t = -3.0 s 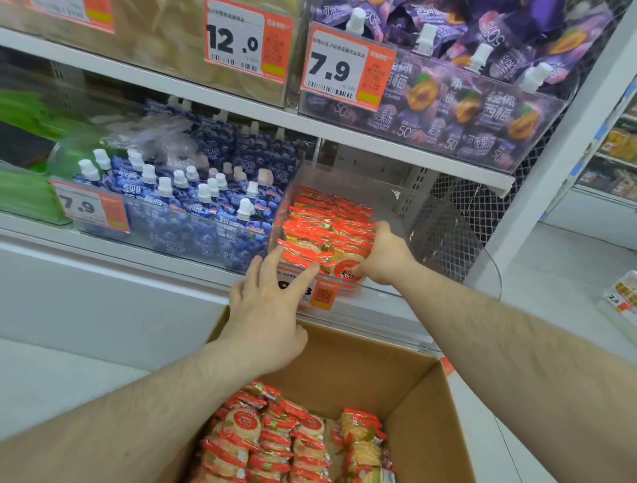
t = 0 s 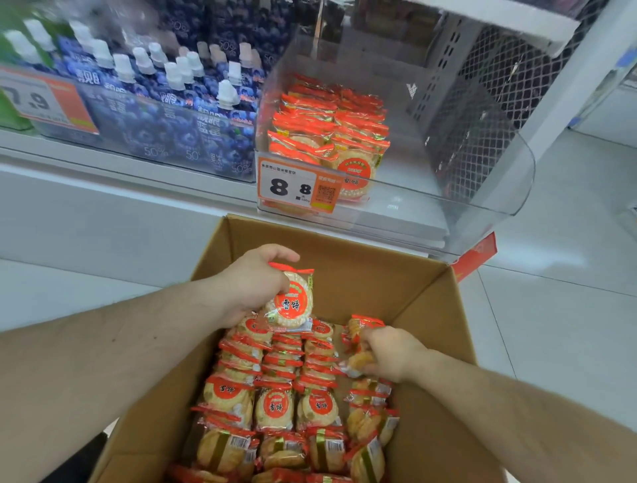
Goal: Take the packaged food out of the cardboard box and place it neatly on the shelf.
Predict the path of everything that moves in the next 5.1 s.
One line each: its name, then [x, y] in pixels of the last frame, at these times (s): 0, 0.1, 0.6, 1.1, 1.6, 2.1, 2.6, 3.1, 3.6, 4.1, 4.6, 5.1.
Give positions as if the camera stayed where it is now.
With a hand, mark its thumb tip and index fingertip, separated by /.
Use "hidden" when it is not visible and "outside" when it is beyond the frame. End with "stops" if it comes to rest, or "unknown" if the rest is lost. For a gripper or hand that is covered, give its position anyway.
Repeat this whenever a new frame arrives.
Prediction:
red rice cracker packet: [291, 299] [294, 286] [321, 268] [306, 289] hidden hidden hidden hidden hidden hidden hidden hidden
red rice cracker packet: [360, 361] [358, 320] [391, 259] [361, 288] [326, 285] [374, 230] [363, 174] [353, 176] [355, 184] stops
red rice cracker packet: hidden hidden hidden hidden hidden hidden hidden hidden hidden [319, 320] [302, 304] [283, 290]
left hand: [287, 291]/[305, 261] [289, 278]/[308, 250] [313, 259]/[331, 221] [313, 256]/[347, 251] [337, 287]/[347, 233] [367, 260]/[382, 152] [303, 227]/[317, 145] [305, 223]/[321, 152] [311, 327]/[328, 320] [290, 318]/[305, 309] [300, 284]/[277, 282] [288, 293]/[299, 264]
right hand: [367, 368]/[371, 352] [372, 323]/[374, 309] [421, 277]/[422, 271] [384, 273]/[389, 273] [388, 281]/[355, 255] [369, 250]/[369, 193] [369, 183]/[372, 155] [347, 186]/[375, 137] [333, 307]/[329, 305] [325, 352]/[331, 346] [321, 319]/[323, 317] [327, 343]/[335, 354]

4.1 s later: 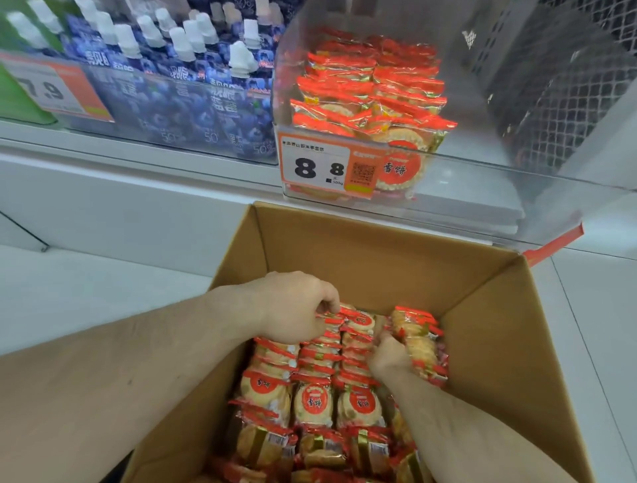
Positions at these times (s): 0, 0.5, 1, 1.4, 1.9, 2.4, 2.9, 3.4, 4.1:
red rice cracker packet: [358, 322] [338, 305] [315, 289] [317, 289] [333, 279] hidden hidden hidden hidden
red rice cracker packet: hidden hidden [360, 348] [363, 362] [427, 273] [391, 266] [407, 281] [543, 90] [409, 159]
left hand: [325, 320]/[342, 308] [335, 281]/[310, 276] [321, 291]/[333, 258] [310, 287]/[339, 258] [337, 238]/[357, 233] [394, 271]/[386, 227] [411, 290]/[425, 156] [364, 217]/[381, 106] [330, 221]/[349, 122]
right hand: [367, 348]/[373, 341] [360, 320]/[362, 319] [368, 338]/[378, 349] [386, 354]/[389, 362] [445, 315]/[492, 316] [397, 322]/[424, 319] [407, 288]/[433, 185] [537, 129]/[575, 27] [423, 149]/[420, 110]

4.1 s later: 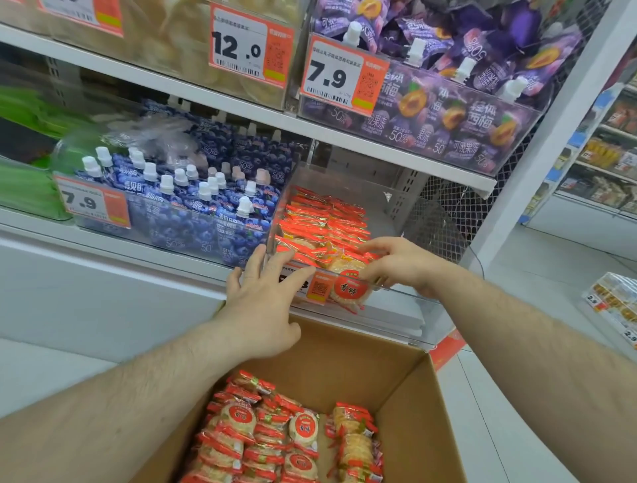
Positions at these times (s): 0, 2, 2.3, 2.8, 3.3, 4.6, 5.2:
red rice cracker packet: [349, 280] [344, 294] stops
red rice cracker packet: [304, 428] hidden [301, 407] [274, 373] [277, 369] hidden hidden
red rice cracker packet: [300, 465] [300, 465] [300, 465] [300, 465] [321, 462] [369, 319] [390, 235]
left hand: [298, 320]/[315, 258] [263, 391]/[273, 370] [263, 390]/[268, 365] [276, 382]/[288, 342] [274, 382]/[293, 350] [359, 329]/[383, 241] [320, 275]/[325, 265]
right hand: [358, 276]/[356, 251] [289, 409]/[290, 411] [307, 424]/[303, 424] [300, 439]/[302, 440] [316, 454]/[331, 445] [364, 339]/[372, 298] [386, 242]/[399, 237]

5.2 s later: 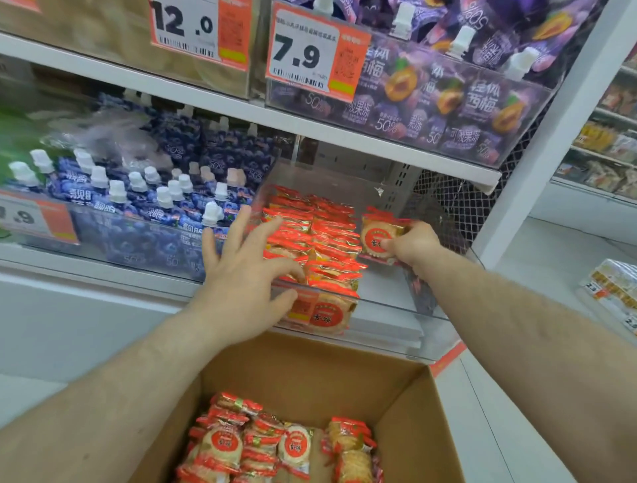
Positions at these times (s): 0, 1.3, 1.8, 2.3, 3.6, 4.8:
red rice cracker packet: [382, 237] [365, 234] stops
red rice cracker packet: hidden hidden hidden hidden [278, 429] [323, 370]
left hand: [300, 292]/[307, 279] [323, 294]/[326, 267] [282, 403]/[293, 396] [230, 406]/[242, 396] [231, 393]/[257, 361] [317, 384]/[327, 326]
right hand: [378, 244]/[393, 238] [381, 244]/[378, 238] [317, 390]/[316, 394] [242, 421]/[243, 408] [291, 439]/[289, 437] [338, 401]/[353, 392]

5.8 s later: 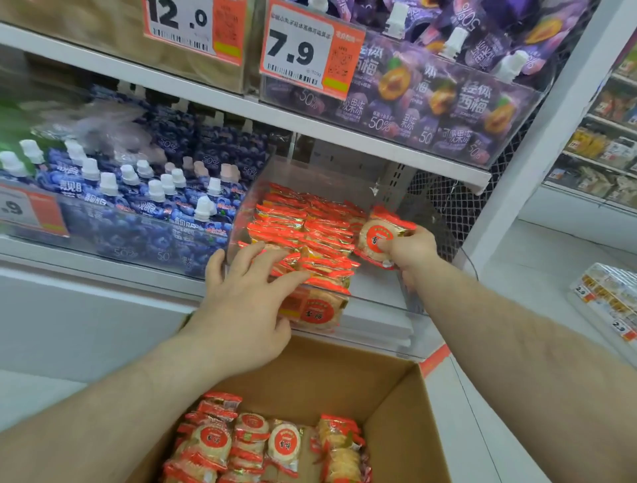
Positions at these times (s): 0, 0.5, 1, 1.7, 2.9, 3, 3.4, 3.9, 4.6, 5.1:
red rice cracker packet: [380, 239] [366, 238] [365, 241] [363, 246] stops
red rice cracker packet: hidden hidden hidden hidden [215, 383] [215, 384] [217, 387] [251, 379] hidden hidden
red rice cracker packet: [212, 441] [212, 441] [212, 441] [212, 441] [212, 441] [212, 441] [209, 464] [320, 417] [316, 397] [344, 360]
left hand: [286, 323]/[307, 274] [282, 317]/[303, 281] [288, 309]/[311, 273] [268, 388]/[287, 380] [212, 373]/[234, 344] [210, 375]/[234, 345] [205, 370]/[239, 349] [239, 365]/[271, 339] [291, 391]/[321, 351] [331, 352]/[344, 288]
right hand: [370, 244]/[387, 233] [356, 244]/[373, 245] [357, 257]/[365, 245] [304, 366]/[300, 366] [221, 413]/[215, 414] [212, 427]/[223, 440] [207, 465]/[227, 464] [332, 416]/[329, 399] [327, 386]/[331, 374] [347, 360]/[344, 327]

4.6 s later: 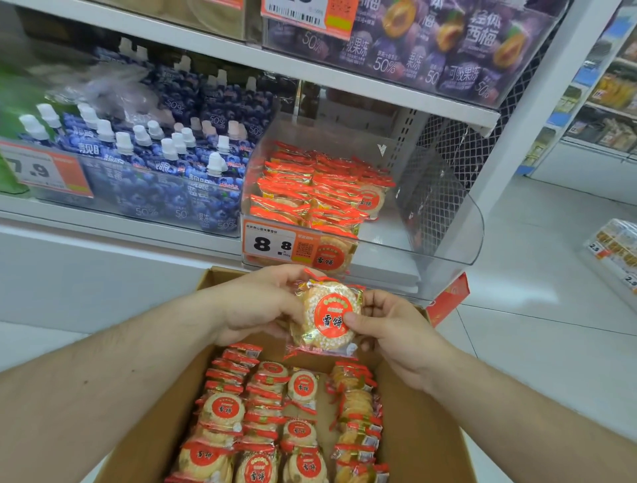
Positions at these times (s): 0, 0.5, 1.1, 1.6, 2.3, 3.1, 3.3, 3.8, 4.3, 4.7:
red rice cracker packet: [328, 316] [355, 278] [377, 202] [370, 204] stops
red rice cracker packet: [223, 410] [223, 410] [223, 410] [223, 410] [223, 410] [223, 410] [224, 407] [278, 383] [254, 342] [254, 337]
red rice cracker packet: hidden hidden hidden hidden hidden hidden hidden [264, 451] [266, 451] [291, 419]
left hand: [306, 322]/[332, 289] [341, 285]/[352, 229] [313, 250]/[331, 210] [311, 248]/[330, 217] [314, 252]/[337, 231] [268, 348]/[279, 339] [262, 353]/[274, 342] [279, 357]/[278, 317] [249, 347]/[270, 311] [246, 335]/[275, 304]
right hand: [339, 320]/[342, 311] [356, 290]/[353, 266] [373, 211]/[386, 201] [364, 207]/[383, 212] [380, 207]/[390, 196] [229, 403]/[238, 429] [226, 421]/[234, 430] [289, 395]/[285, 393] [275, 443]/[285, 428] [301, 412]/[308, 390]

